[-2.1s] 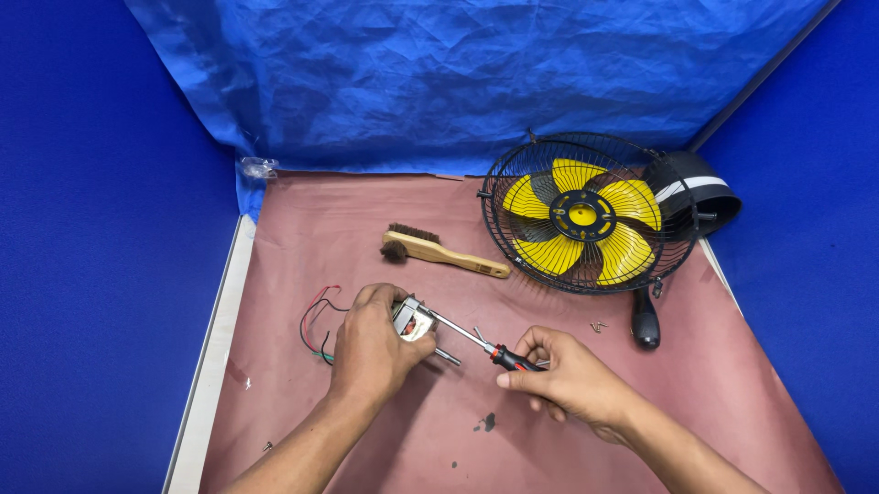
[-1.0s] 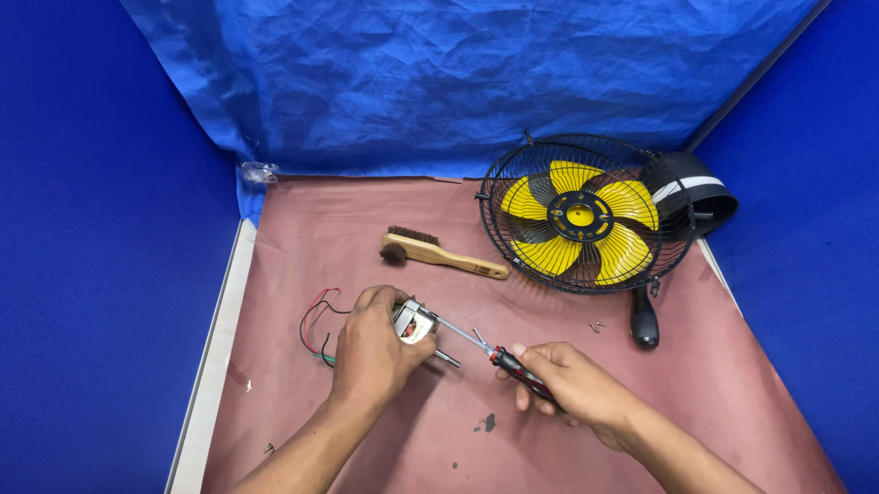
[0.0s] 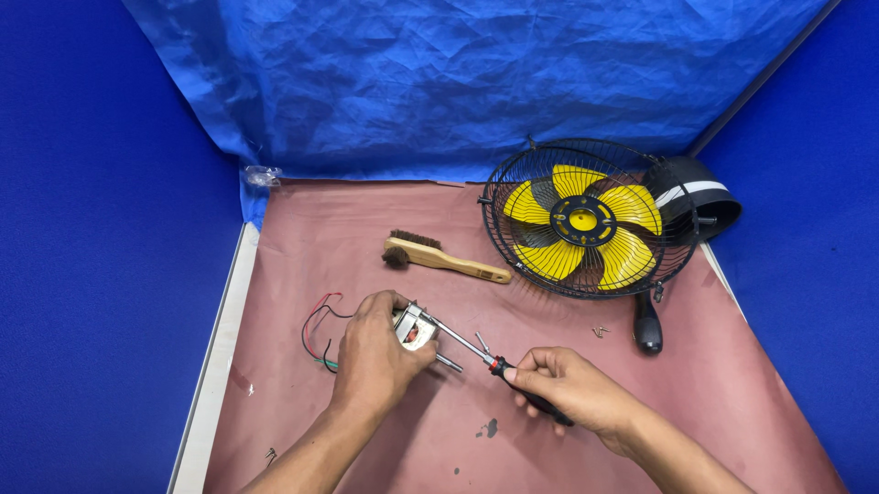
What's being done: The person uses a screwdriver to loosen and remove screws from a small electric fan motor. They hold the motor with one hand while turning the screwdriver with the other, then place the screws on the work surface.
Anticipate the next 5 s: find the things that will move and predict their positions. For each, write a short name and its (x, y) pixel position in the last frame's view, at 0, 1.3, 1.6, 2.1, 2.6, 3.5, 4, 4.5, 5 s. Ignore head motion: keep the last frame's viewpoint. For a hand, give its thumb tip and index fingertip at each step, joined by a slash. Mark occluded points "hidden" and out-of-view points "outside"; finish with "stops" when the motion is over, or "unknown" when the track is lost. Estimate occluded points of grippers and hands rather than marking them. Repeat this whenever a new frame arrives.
right hand: (510, 374)/(516, 390) (500, 391)/(507, 390) (499, 390)/(508, 389) (504, 394)/(509, 393) (509, 387)/(509, 395) (510, 396)/(529, 396) (509, 387)/(511, 399) (509, 387)/(517, 412) (514, 374)/(506, 395)

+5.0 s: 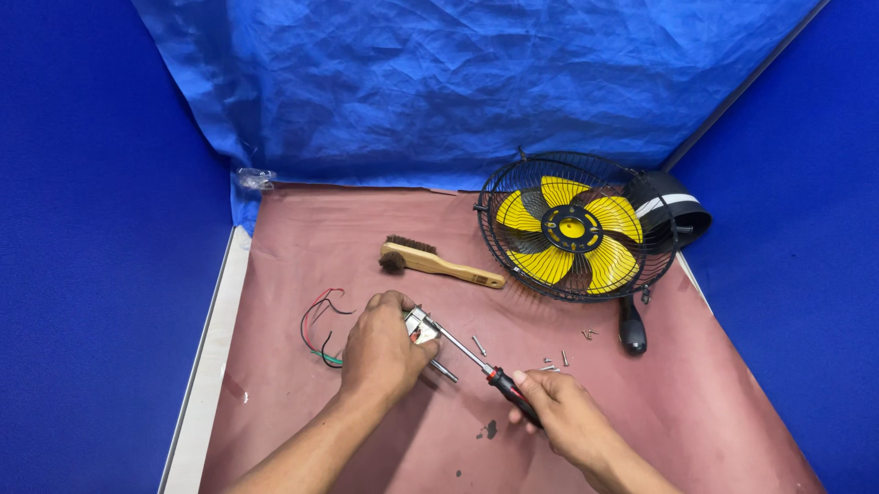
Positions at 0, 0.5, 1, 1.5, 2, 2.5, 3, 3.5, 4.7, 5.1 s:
right hand: (511, 377)/(503, 398) (504, 400)/(512, 396) (504, 409)/(523, 403) (503, 408)/(525, 403) (511, 405)/(522, 407) (513, 390)/(517, 401) (515, 382)/(515, 403) (511, 388)/(522, 392) (505, 389)/(518, 387) (508, 373)/(503, 384)

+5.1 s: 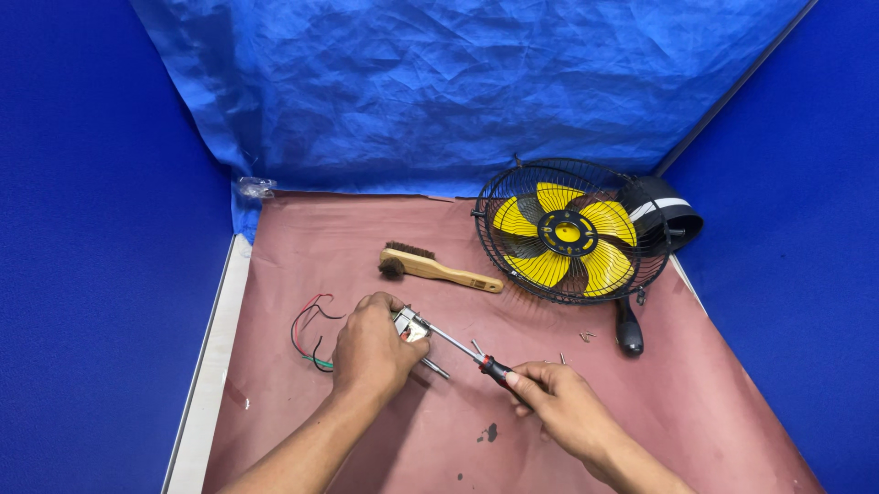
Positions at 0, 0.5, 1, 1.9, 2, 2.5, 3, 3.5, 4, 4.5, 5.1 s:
right hand: (507, 380)/(503, 391) (507, 385)/(511, 393) (504, 397)/(514, 391) (500, 406)/(512, 399) (501, 403)/(514, 400) (503, 391)/(507, 397) (508, 386)/(506, 402) (507, 386)/(503, 404) (503, 412)/(509, 390) (505, 395)/(503, 392) (507, 396)/(518, 394)

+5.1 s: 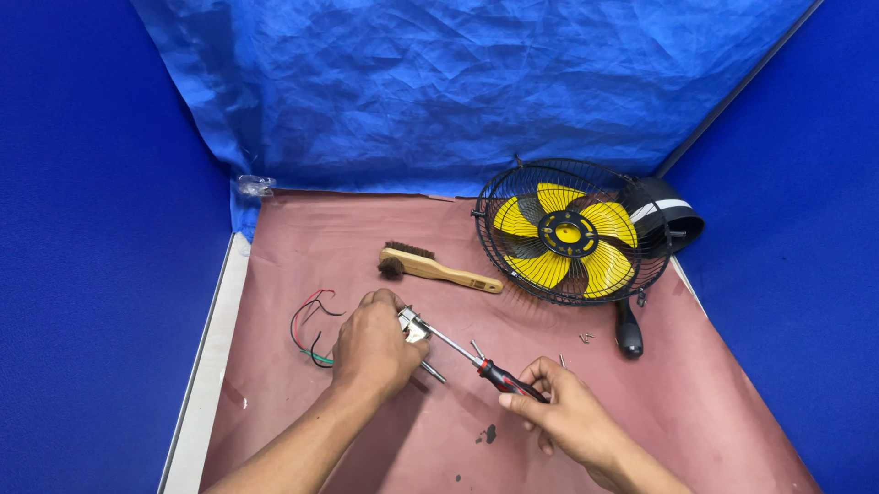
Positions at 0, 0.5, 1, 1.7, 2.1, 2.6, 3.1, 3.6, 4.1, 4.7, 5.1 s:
right hand: (507, 397)/(517, 395) (508, 387)/(514, 399) (513, 381)/(509, 396) (510, 379)/(509, 408) (504, 387)/(512, 397) (499, 402)/(503, 401) (502, 401)/(499, 398) (499, 400)/(501, 391) (502, 392)/(507, 390) (516, 374)/(513, 400) (509, 373)/(510, 404)

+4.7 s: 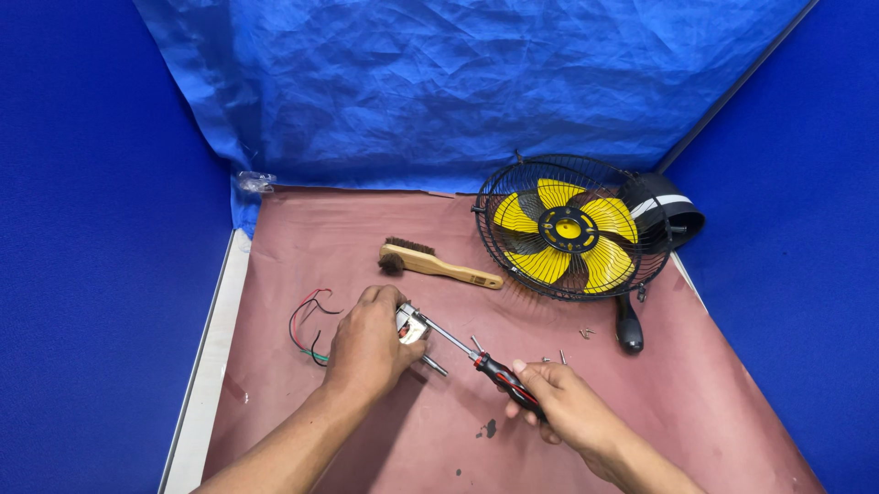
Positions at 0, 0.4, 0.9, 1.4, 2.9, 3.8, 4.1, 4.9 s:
right hand: (516, 369)/(513, 396) (509, 369)/(510, 399) (498, 400)/(511, 387) (506, 392)/(506, 390) (501, 395)/(509, 390) (502, 395)/(515, 388) (510, 382)/(510, 391) (508, 385)/(509, 393)

